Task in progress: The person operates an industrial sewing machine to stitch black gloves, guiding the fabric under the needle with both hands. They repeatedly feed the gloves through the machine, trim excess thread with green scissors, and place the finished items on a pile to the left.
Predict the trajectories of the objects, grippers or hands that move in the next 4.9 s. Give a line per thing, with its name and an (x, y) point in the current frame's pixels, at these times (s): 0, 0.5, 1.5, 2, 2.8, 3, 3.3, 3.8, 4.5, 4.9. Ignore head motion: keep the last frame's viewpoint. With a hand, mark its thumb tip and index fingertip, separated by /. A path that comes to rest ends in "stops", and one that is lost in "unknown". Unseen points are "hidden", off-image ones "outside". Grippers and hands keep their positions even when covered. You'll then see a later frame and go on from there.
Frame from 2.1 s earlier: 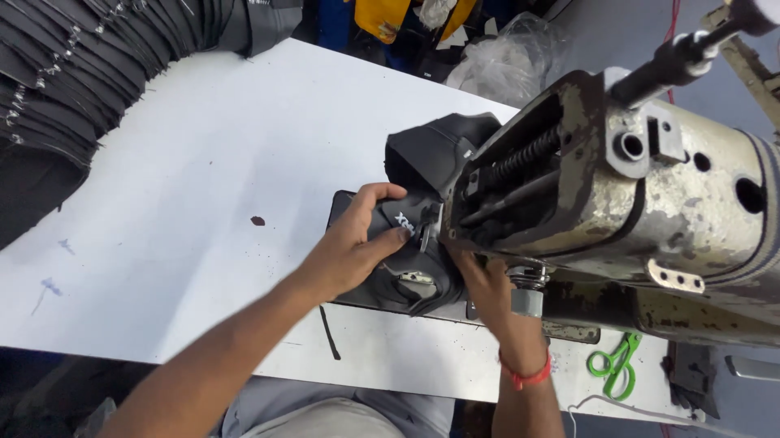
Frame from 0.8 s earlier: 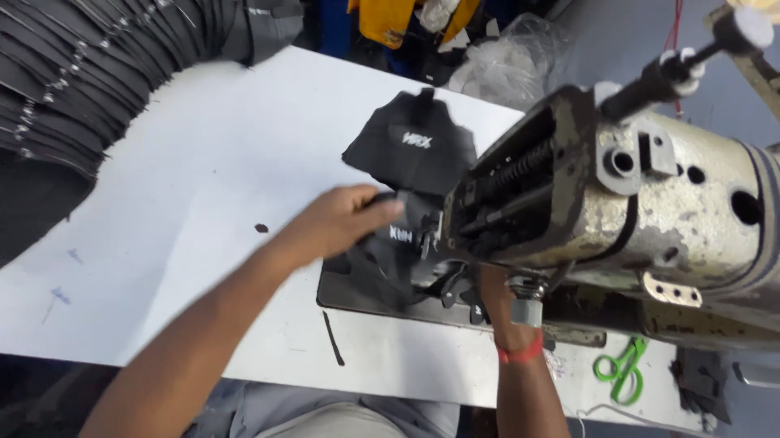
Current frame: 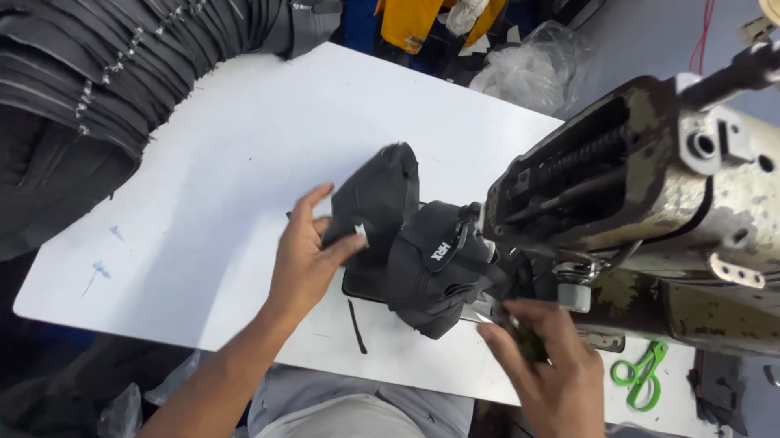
black HRX shoe upper: (372, 207) (397, 161) (448, 107) stops
black HRX shoe upper: (436, 268) (417, 281) (435, 269) (438, 282) (441, 282) (439, 281) (439, 278) (441, 280) (450, 281) (448, 279)
green-handled thread snips: (514, 328) (526, 310) (545, 277) (512, 272) (512, 268) (511, 267) (508, 266) (508, 267) (530, 274) (534, 275)
left hand: (361, 236)/(327, 186) (361, 223)/(356, 207) (435, 289)/(450, 227) (443, 254)/(441, 243) (442, 252)/(442, 243) (446, 258)/(438, 239) (441, 258)/(434, 233) (448, 261)/(437, 234) stops
right hand: (487, 329)/(518, 310) (407, 235)/(443, 234) (521, 270)/(514, 264) (475, 277)/(475, 271) (474, 262)/(485, 258) (475, 263)/(480, 252) (473, 267)/(471, 259) (470, 265)/(470, 262) (493, 262)/(488, 262) (501, 258)/(496, 279)

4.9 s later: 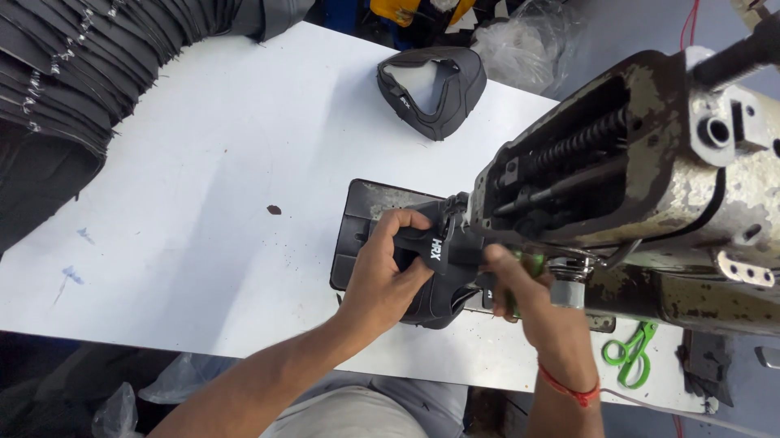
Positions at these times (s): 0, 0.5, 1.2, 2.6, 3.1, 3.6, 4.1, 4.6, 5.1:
black HRX shoe upper: (439, 268) (427, 259) (430, 255) (430, 233) (438, 215) (440, 203) (453, 205) stops
green-handled thread snips: (526, 262) (507, 256) (501, 259) (458, 334) (473, 303) (489, 287) (471, 291) (470, 292) (464, 294)
left hand: (434, 255)/(426, 226) (400, 223)/(420, 226) (430, 244)/(405, 258) (436, 246)/(435, 200) (443, 233)/(437, 183) (447, 222)/(433, 177) (456, 218)/(455, 183) (458, 220)/(455, 178) (457, 222)/(457, 184)
right hand: (493, 245)/(488, 266) (462, 248)/(466, 255) (461, 250)/(463, 260) (434, 308)/(447, 272) (454, 283)/(464, 244) (467, 269)/(476, 233) (457, 278)/(474, 237) stops

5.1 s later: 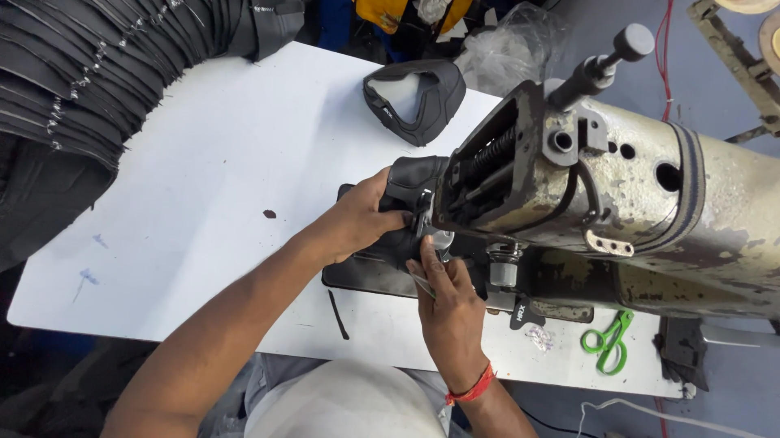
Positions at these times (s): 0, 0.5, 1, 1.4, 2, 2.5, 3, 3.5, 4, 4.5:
black HRX shoe upper: (408, 207) (402, 214) (389, 234) (391, 243) (396, 242) (400, 225) (404, 205) (411, 208) (391, 187) (391, 187)
black HRX shoe upper: (46, 195) (46, 195) (46, 195) (46, 195) (46, 195) (46, 195) (46, 195) (46, 195) (24, 184) (46, 255)
green-handled thread snips: (423, 286) hidden hidden hidden hidden hidden hidden hidden (463, 278) (486, 304)
left hand: (416, 221)/(419, 188) (396, 193)/(373, 225) (379, 206)/(379, 173) (395, 245)/(390, 209) (402, 243)/(414, 210) (411, 209)/(431, 189) (431, 194)/(446, 186) (436, 181)/(451, 138) outside outside
right hand: (414, 273)/(425, 233) (431, 273)/(437, 237) (437, 276)/(426, 238) (452, 269)/(427, 234) (458, 253)/(439, 232) (461, 253)/(447, 230) (459, 259)/(452, 233) (498, 295)/(499, 283) (446, 281)/(462, 269) (466, 296)/(469, 286)

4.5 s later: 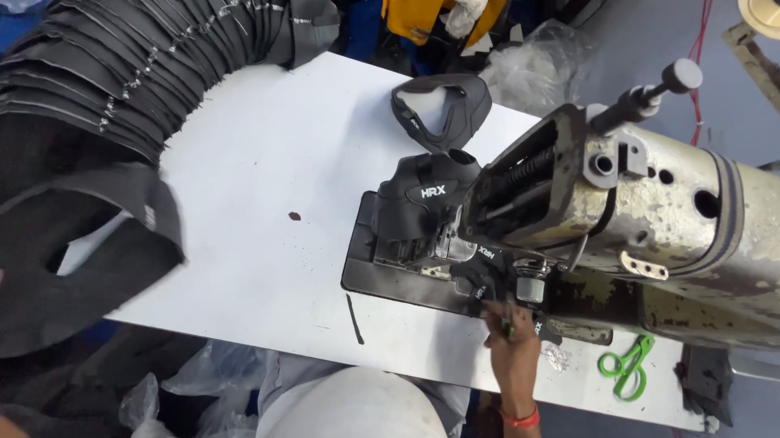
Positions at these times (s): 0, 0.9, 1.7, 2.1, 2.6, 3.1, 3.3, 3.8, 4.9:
black HRX shoe upper: (85, 249) (408, 368) (456, 334) (461, 331) (462, 333) (450, 335) (450, 334) (448, 333) (443, 335)
black HRX patch with strap: (477, 291) (500, 374) (453, 382) (448, 362) (451, 359) (447, 346) (446, 344) stops
green-handled thread snips: (507, 321) (529, 363) (523, 401) (509, 378) (514, 369) (510, 323) (509, 317) (507, 318) (503, 321)
left hand: (25, 273)/(17, 269) (378, 361)/(380, 358) (444, 344)/(438, 310) (444, 339)/(434, 326) (456, 338)/(443, 325) (453, 323)/(437, 311) (450, 323)/(440, 310) (449, 327)/(436, 315) (438, 330)/(413, 320)
right hand: (486, 312)/(490, 301) (506, 362)/(501, 362) (483, 378)/(486, 368) (468, 362)/(471, 363) (471, 358)/(475, 358) (461, 338)/(481, 303) (458, 335)/(481, 310) (458, 336)/(478, 309) (456, 343)/(484, 305)

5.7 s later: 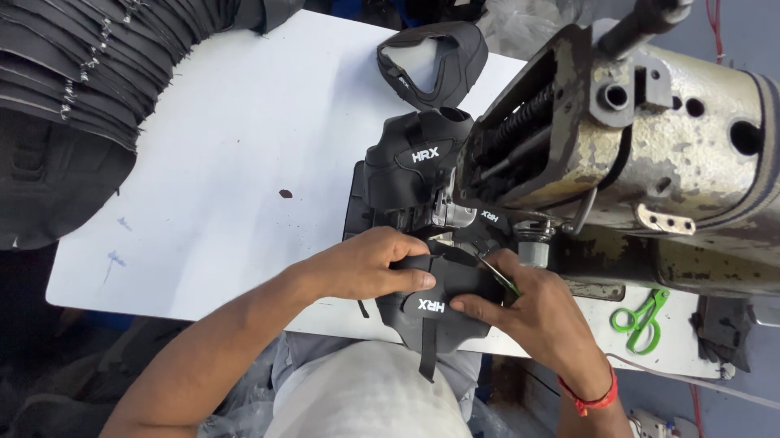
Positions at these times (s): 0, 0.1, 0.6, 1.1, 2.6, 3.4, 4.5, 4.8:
black HRX shoe upper: (412, 159) (412, 159) (412, 159) (412, 159) (412, 159) (423, 96) (396, 148) (377, 160)
black HRX shoe upper: (436, 296) (436, 291) (426, 248) (430, 240) (429, 225) (417, 196) (427, 249) (416, 244)
black HRX patch with strap: (431, 305) (431, 298) (425, 251) (427, 245) (424, 201) (422, 183) (426, 223) (422, 219)
green-handled thread snips: (501, 279) (500, 271) hidden hidden (488, 226) hidden hidden hidden
left hand: (432, 284)/(413, 286) (430, 275)/(414, 279) (424, 229)/(423, 235) (427, 220)/(425, 224) (417, 210)/(423, 165) (426, 200)/(408, 162) (405, 214)/(386, 232) (345, 179)/(295, 159)
right hand: (452, 305)/(483, 270) (453, 298)/(485, 263) (453, 254)/(466, 224) (454, 242)/(467, 235) (457, 239)/(456, 212) (486, 201)/(477, 193) (505, 224)/(504, 231) (520, 267)/(518, 253)

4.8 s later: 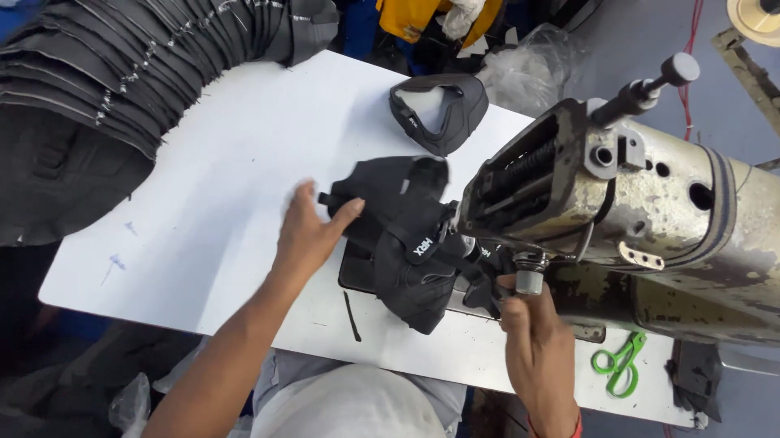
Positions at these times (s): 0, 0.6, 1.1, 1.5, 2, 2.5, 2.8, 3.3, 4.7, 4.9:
black HRX shoe upper: (384, 189) (359, 175) (442, 80) hidden hidden hidden hidden hidden hidden hidden
green-handled thread snips: hidden (409, 244) (405, 240) (507, 282) (479, 279) (474, 270) (476, 267) (476, 266) (501, 273) (495, 267)
left hand: (353, 203)/(310, 181) (358, 218)/(335, 214) (353, 179)/(311, 121) (410, 282)/(427, 231) (417, 255)/(417, 244) (411, 248)/(414, 246) (418, 258)/(417, 243) (424, 259)/(419, 243) stops
right hand: (507, 296)/(505, 283) (393, 244)/(431, 245) (392, 245)/(429, 245) (484, 282)/(481, 267) (448, 275)/(444, 268) (445, 262)/(453, 253) (450, 260)/(455, 256) (448, 260)/(452, 259) (470, 257)/(472, 267) (458, 259)/(461, 260)

